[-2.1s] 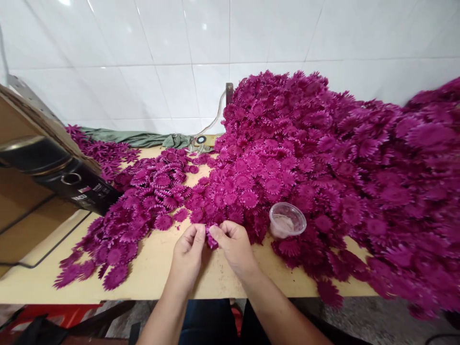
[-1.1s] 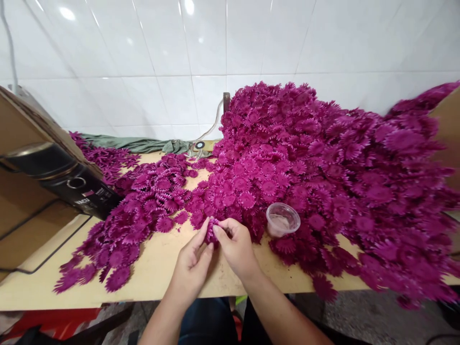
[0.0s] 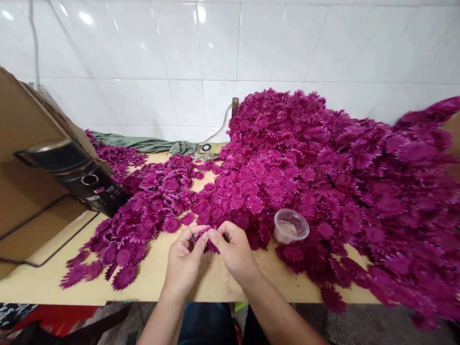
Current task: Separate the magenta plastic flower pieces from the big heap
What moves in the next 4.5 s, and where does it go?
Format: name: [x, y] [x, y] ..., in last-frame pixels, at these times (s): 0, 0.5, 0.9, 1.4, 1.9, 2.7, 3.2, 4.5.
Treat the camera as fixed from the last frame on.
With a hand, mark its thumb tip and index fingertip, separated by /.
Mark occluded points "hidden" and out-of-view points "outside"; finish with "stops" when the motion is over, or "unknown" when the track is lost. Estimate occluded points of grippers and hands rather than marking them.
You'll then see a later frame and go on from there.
small stack of magenta plastic flower pieces: [206, 238] [177, 220] [188, 222] [213, 196] [217, 192] [213, 195] [208, 195] [211, 182]
left hand: [212, 234]/[208, 229] [180, 214]/[174, 212] [194, 222]/[190, 212] [223, 189]/[216, 205] [227, 190]/[222, 184] [221, 190]/[217, 187] [219, 190]/[216, 189] [223, 176]/[220, 177]
right hand: [208, 230]/[217, 241] [207, 233]/[213, 236] [223, 211]/[223, 210] [235, 175]/[225, 172] [225, 189]/[225, 187] [236, 166]/[236, 180] [247, 158]/[247, 164] [241, 165]/[228, 166]

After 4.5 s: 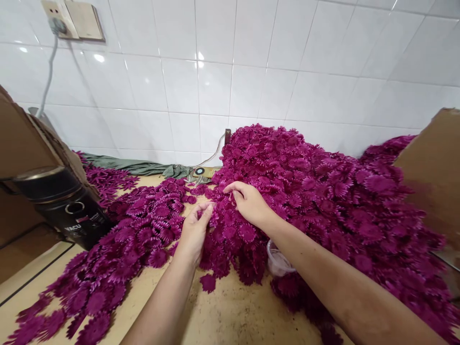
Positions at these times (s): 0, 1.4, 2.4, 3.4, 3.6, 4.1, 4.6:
small stack of magenta plastic flower pieces: [205, 211] [199, 222] [216, 209] [202, 211] [205, 215] [225, 207] [216, 197]
magenta plastic flower piece: hidden hidden hidden hidden [248, 183] [238, 193] hidden
left hand: [217, 205]/[214, 205] [203, 220]/[202, 205] [223, 206]/[223, 202] [198, 204]/[208, 206] [202, 214]/[208, 208] [234, 197]/[229, 199] [224, 195]/[222, 193]
right hand: [234, 193]/[221, 194] [241, 181]/[241, 172] [222, 196]/[225, 212] [244, 178]/[248, 191] [241, 185]/[244, 190] [228, 204]/[234, 199] [249, 185]/[256, 173]

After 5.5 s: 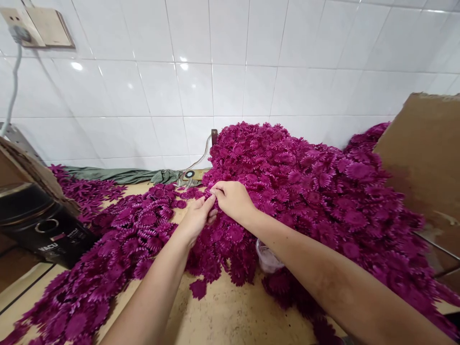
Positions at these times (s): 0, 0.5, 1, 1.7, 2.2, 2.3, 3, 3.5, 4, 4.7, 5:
small stack of magenta plastic flower pieces: [211, 202] [201, 202] [203, 202] [213, 199] [200, 199] [208, 198] [209, 200] [208, 202] [211, 202] [203, 204] [208, 204]
left hand: [220, 193]/[214, 206] [215, 201]/[211, 204] [219, 202]/[212, 205] [225, 196]/[217, 203] [213, 198]/[206, 207] [217, 197]/[210, 209] [216, 196]/[214, 207] [210, 201]/[207, 211] [217, 202]/[213, 212] [207, 207]/[204, 218] [211, 208]/[208, 218]
right hand: [211, 191]/[207, 195] [233, 177]/[231, 168] [206, 203]/[208, 193] [212, 189]/[212, 193] [230, 177]/[229, 169] [216, 190]/[216, 185] [215, 184]/[215, 186] [221, 187]/[218, 178] [210, 190]/[214, 201] [208, 202]/[210, 206] [230, 176]/[227, 179]

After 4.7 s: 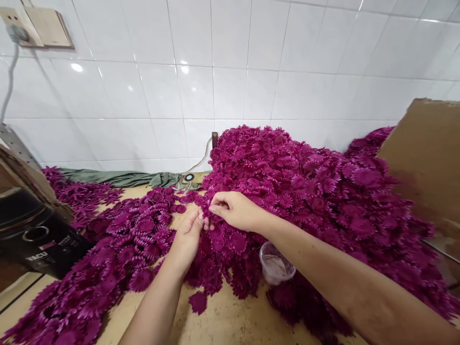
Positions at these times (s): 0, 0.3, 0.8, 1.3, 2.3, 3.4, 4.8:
small stack of magenta plastic flower pieces: [204, 211] [210, 211] [206, 217] [202, 214] [199, 201] [208, 200] [210, 205]
left hand: [209, 215]/[206, 226] [213, 216]/[210, 226] [213, 217]/[210, 229] [215, 214]/[211, 202] [208, 203]/[206, 193] [216, 202]/[208, 202] [223, 205]/[213, 211]
right hand: [210, 209]/[212, 213] [233, 181]/[229, 184] [206, 217]/[204, 218] [210, 197]/[224, 213] [237, 194]/[239, 197] [218, 193]/[225, 188] [226, 209]/[228, 208]

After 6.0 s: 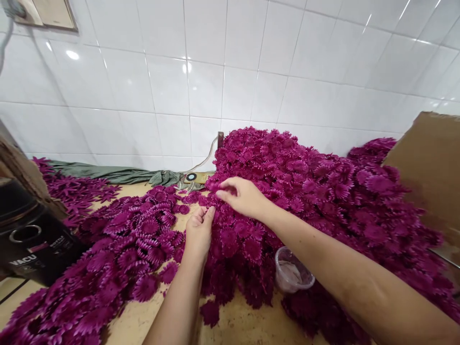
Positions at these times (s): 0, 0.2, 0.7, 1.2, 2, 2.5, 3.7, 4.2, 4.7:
small stack of magenta plastic flower pieces: [208, 207] [205, 205] [208, 211] [208, 208] [199, 207] [208, 205] [211, 211] [201, 209] [204, 209]
left hand: [220, 206]/[216, 211] [209, 202]/[215, 208] [221, 209]/[215, 216] [220, 207]/[214, 218] [205, 204]/[206, 206] [214, 206]/[213, 205] [220, 208]/[211, 198] [212, 204]/[207, 213] [206, 199]/[208, 219]
right hand: [216, 196]/[218, 191] [206, 217]/[206, 210] [234, 178]/[231, 178] [215, 198]/[212, 197] [219, 193]/[220, 192] [213, 209]/[210, 202] [213, 193]/[214, 193] [240, 170]/[236, 172] [204, 206]/[205, 208]

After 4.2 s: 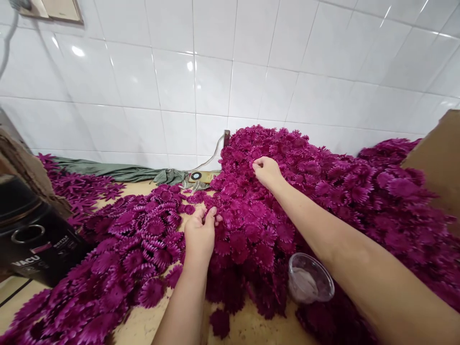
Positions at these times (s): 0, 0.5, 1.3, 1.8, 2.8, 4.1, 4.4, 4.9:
small stack of magenta plastic flower pieces: [210, 210] [214, 210] [213, 209] [204, 204] [192, 208] hidden hidden hidden
magenta plastic flower piece: hidden hidden hidden hidden hidden [198, 220] [195, 212] [194, 201]
left hand: [221, 205]/[216, 214] [216, 200]/[218, 221] [220, 205]/[219, 219] [209, 201]/[208, 209] [196, 197]/[198, 205] [256, 246]/[259, 251] [247, 240]/[254, 247] [233, 225]/[239, 211]
right hand: [249, 170]/[245, 171] [213, 207]/[214, 209] [212, 220]/[211, 216] [245, 177]/[242, 173] [239, 173]/[236, 174] [204, 227]/[197, 223] [201, 217]/[196, 219] [201, 207]/[197, 210]

